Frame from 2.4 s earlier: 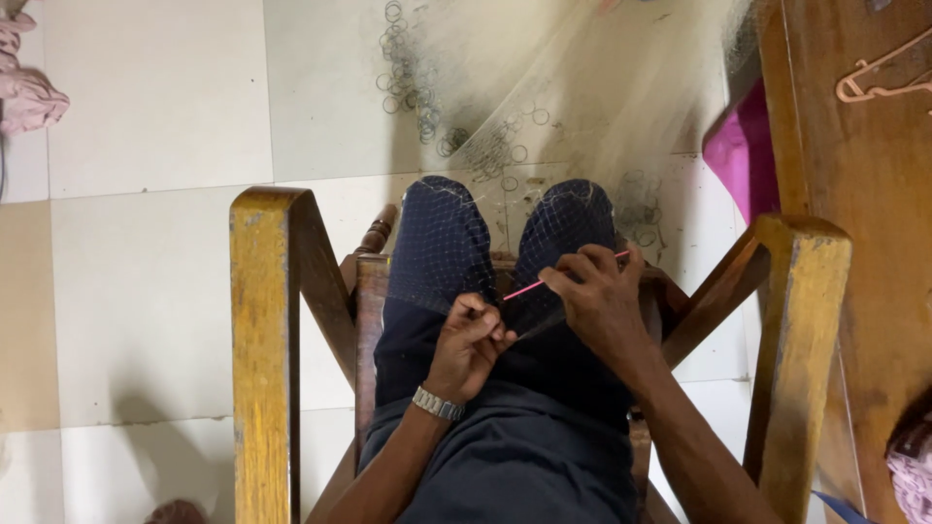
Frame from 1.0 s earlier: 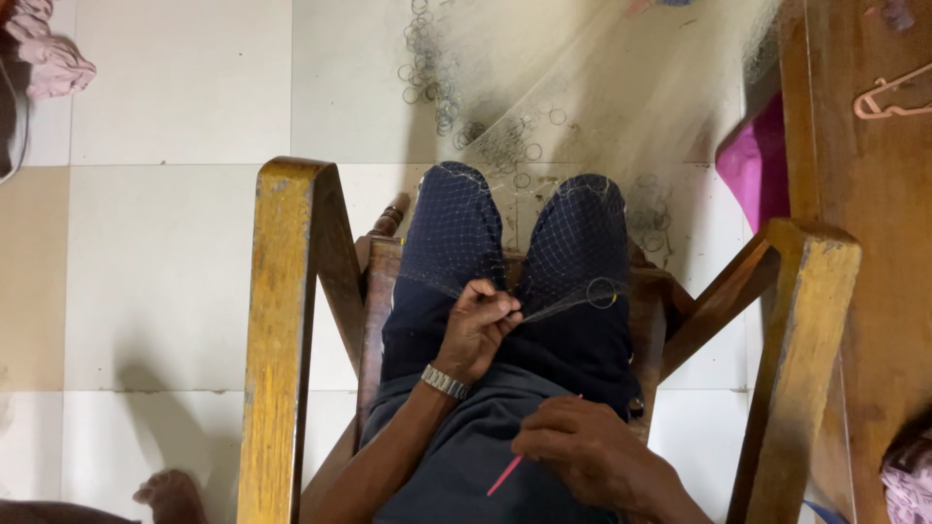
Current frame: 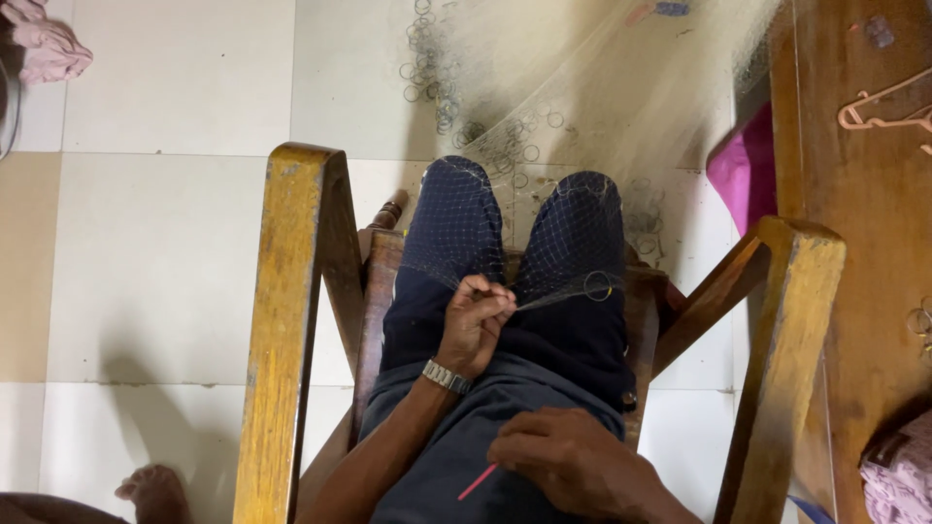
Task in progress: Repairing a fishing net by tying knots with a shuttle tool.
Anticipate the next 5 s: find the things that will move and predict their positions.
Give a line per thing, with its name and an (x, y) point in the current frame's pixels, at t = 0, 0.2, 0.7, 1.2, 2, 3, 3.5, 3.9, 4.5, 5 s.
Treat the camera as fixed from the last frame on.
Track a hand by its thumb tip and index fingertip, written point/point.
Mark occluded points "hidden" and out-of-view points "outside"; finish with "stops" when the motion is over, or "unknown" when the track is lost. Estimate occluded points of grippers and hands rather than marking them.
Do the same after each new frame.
pink netting shuttle: (502, 460) (498, 459) (464, 453) (453, 370) (519, 385) (459, 450) (526, 411) (510, 441) (430, 408) (406, 396)
left hand: (507, 302)/(487, 291) (511, 302)/(491, 290) (514, 307)/(494, 294) (518, 311)/(497, 291) (502, 307)/(491, 297) (510, 316)/(498, 308) (524, 312)/(514, 303) (527, 315)/(521, 301) (535, 312)/(526, 297) (510, 309)/(511, 309)
right hand: (501, 461)/(489, 457) (496, 456)/(480, 457) (459, 453)/(447, 454) (447, 357)/(437, 363) (512, 390)/(500, 391) (456, 449)/(449, 452) (516, 409)/(507, 416) (507, 440)/(498, 442) (424, 408)/(420, 411) (395, 397)/(382, 400)

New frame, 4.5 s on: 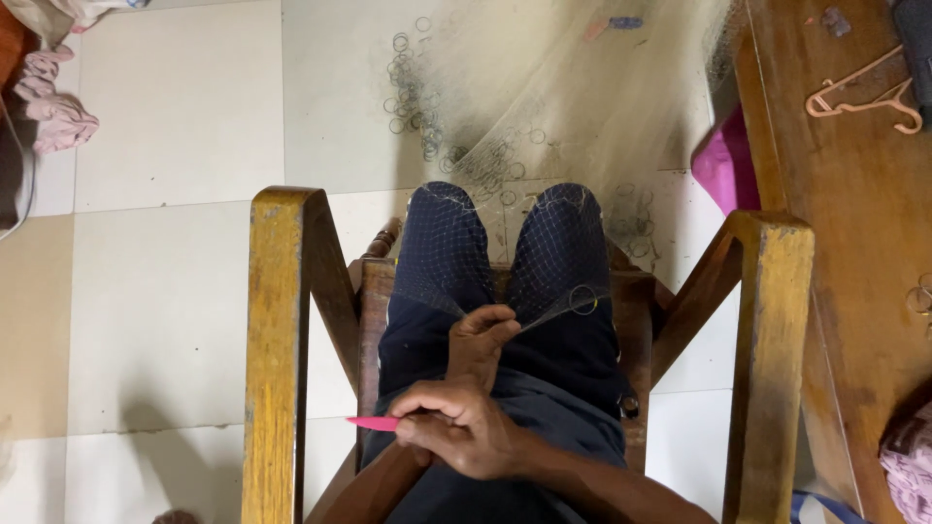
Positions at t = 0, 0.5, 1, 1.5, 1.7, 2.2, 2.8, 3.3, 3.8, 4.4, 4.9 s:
pink netting shuttle: (402, 425) (374, 415) (549, 321) (527, 320) (503, 306) (488, 288) (558, 284) (533, 324) (544, 285) (510, 409) (526, 455)
left hand: (518, 325)/(507, 311) (495, 325)/(497, 325) (498, 323)/(499, 324) (502, 324)/(501, 324) (505, 324)/(503, 323) (508, 317)/(507, 311) (504, 318)/(502, 315) (502, 317)/(501, 316) (504, 318)/(501, 315) (500, 321)/(497, 325) (504, 330)/(499, 333)
right hand: (396, 426)/(393, 429) (363, 416)/(352, 420) (555, 325)/(545, 315) (536, 324)/(525, 311) (509, 316)/(504, 296) (476, 292)/(474, 284) (542, 291)/(533, 289) (522, 340)/(514, 336) (526, 308)/(516, 300) (512, 411)/(499, 419) (519, 456)/(496, 457)

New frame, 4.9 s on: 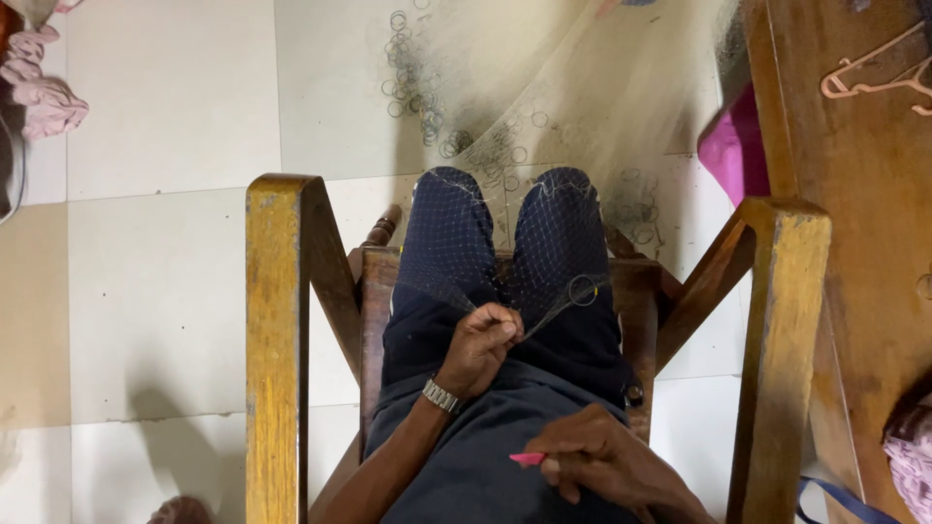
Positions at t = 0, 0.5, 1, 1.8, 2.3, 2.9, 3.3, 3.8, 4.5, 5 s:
pink netting shuttle: (542, 458) (544, 460) (496, 462) (569, 281) (579, 290) (555, 302) (550, 284) (532, 259) (499, 310) (414, 432)
left hand: (515, 324)/(510, 327) (504, 321)/(504, 312) (499, 315)/(490, 311) (498, 307)/(485, 301) stops
right hand: (535, 459)/(511, 459) (532, 463)/(513, 459) (495, 465)/(478, 459) (564, 282)/(543, 282) (577, 304)/(567, 296) (559, 314)/(545, 306) (561, 286)/(540, 282) (536, 266)/(524, 270) (482, 330)/(481, 312) (399, 432)/(395, 447)

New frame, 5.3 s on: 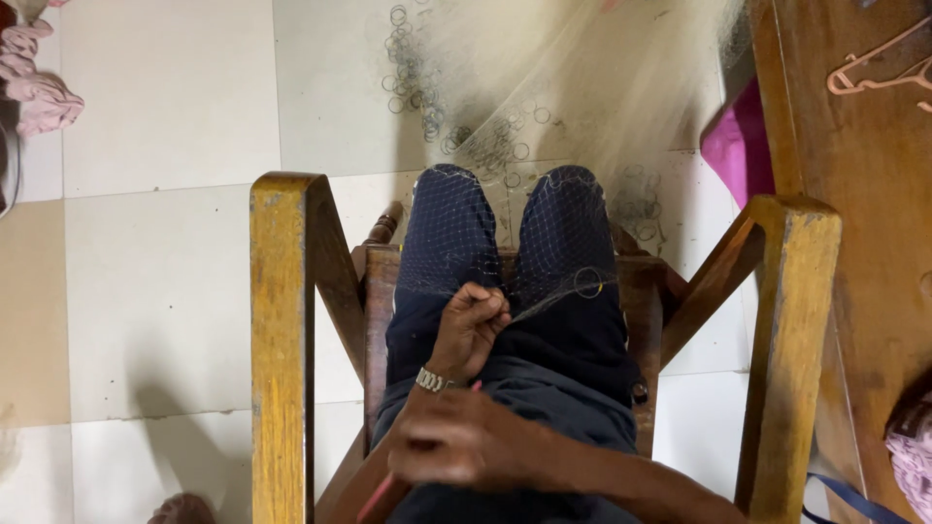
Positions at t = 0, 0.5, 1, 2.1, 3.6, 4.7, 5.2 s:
pink netting shuttle: (417, 453) (427, 445) (560, 358) (432, 447) (588, 295) (520, 301) (476, 408)
left hand: (498, 304)/(485, 302) (496, 305)/(490, 294) (509, 300)/(503, 287) (516, 292)/(519, 296) (519, 300)/(508, 285) (494, 294)/(503, 289) (504, 312)/(498, 296)
right hand: (390, 459)/(397, 460) (413, 453)/(394, 448) (559, 372)/(545, 357) (462, 432)/(426, 439) (581, 296)/(565, 289) (517, 307)/(510, 292) (463, 416)/(460, 413)

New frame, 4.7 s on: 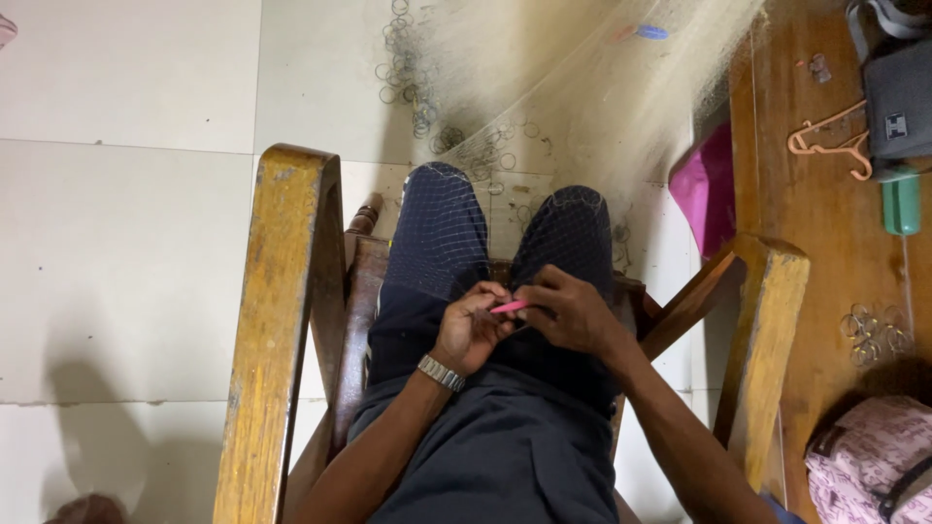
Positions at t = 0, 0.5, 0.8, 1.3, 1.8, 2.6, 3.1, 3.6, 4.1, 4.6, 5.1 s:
pink netting shuttle: (524, 304) (489, 407) (462, 441) (454, 450) (392, 428) (398, 391) (381, 365) (383, 365) (566, 313) (543, 313) (513, 285)
left hand: (492, 296)/(501, 292) (502, 314)/(499, 297) (506, 315)/(497, 302) (506, 313)/(497, 306) (509, 317)/(496, 308) (508, 315)/(493, 306) (514, 306)/(494, 306) stops
right hand: (520, 310)/(515, 295) (476, 413)/(471, 410) (468, 429)/(453, 437) (451, 449)/(439, 453) (393, 427)/(392, 434) (381, 392)/(370, 395) (380, 373)/(361, 363) (366, 371)/(367, 371) (573, 313)/(565, 301) (557, 328)/(545, 308) (510, 284)/(507, 282)

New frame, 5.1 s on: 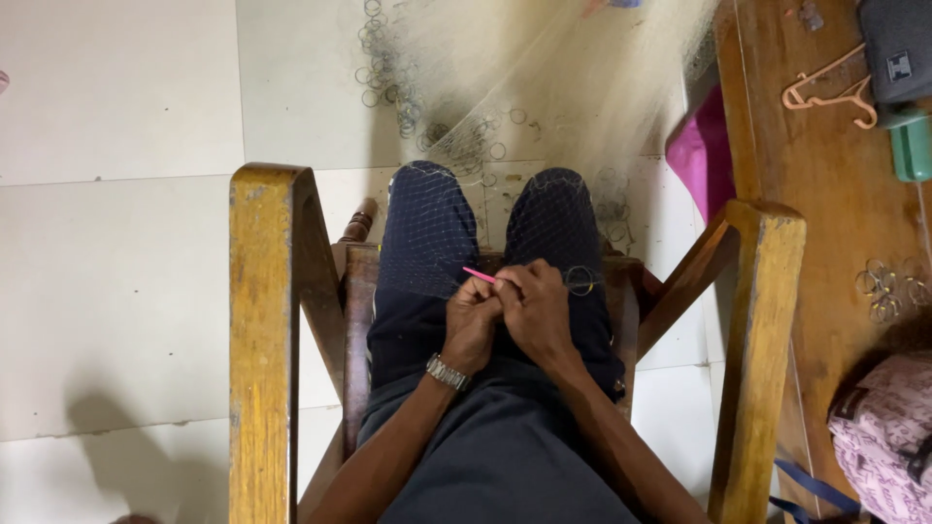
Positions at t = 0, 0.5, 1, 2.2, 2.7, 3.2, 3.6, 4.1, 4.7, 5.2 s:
pink netting shuttle: (501, 282) (426, 314) (361, 375) (509, 287) (494, 273) (487, 281) (490, 261) (488, 275) (484, 269) (501, 283)
left hand: (509, 299)/(486, 300) (492, 304)/(473, 307) (506, 319)/(481, 310) (501, 298)/(486, 296) (500, 295)/(482, 295) (506, 299)/(488, 293) (507, 296)/(486, 294) (506, 295)/(485, 295) (504, 296)/(483, 295) (500, 303)/(484, 297)
right hand: (498, 281)/(495, 279) (442, 315)/(427, 310) (381, 378)/(361, 376) (510, 294)/(508, 278) (494, 299)/(501, 288) (478, 286)/(484, 282) (489, 264)/(487, 267) (497, 277)/(473, 267) (487, 265)/(470, 263) (506, 274)/(490, 279)

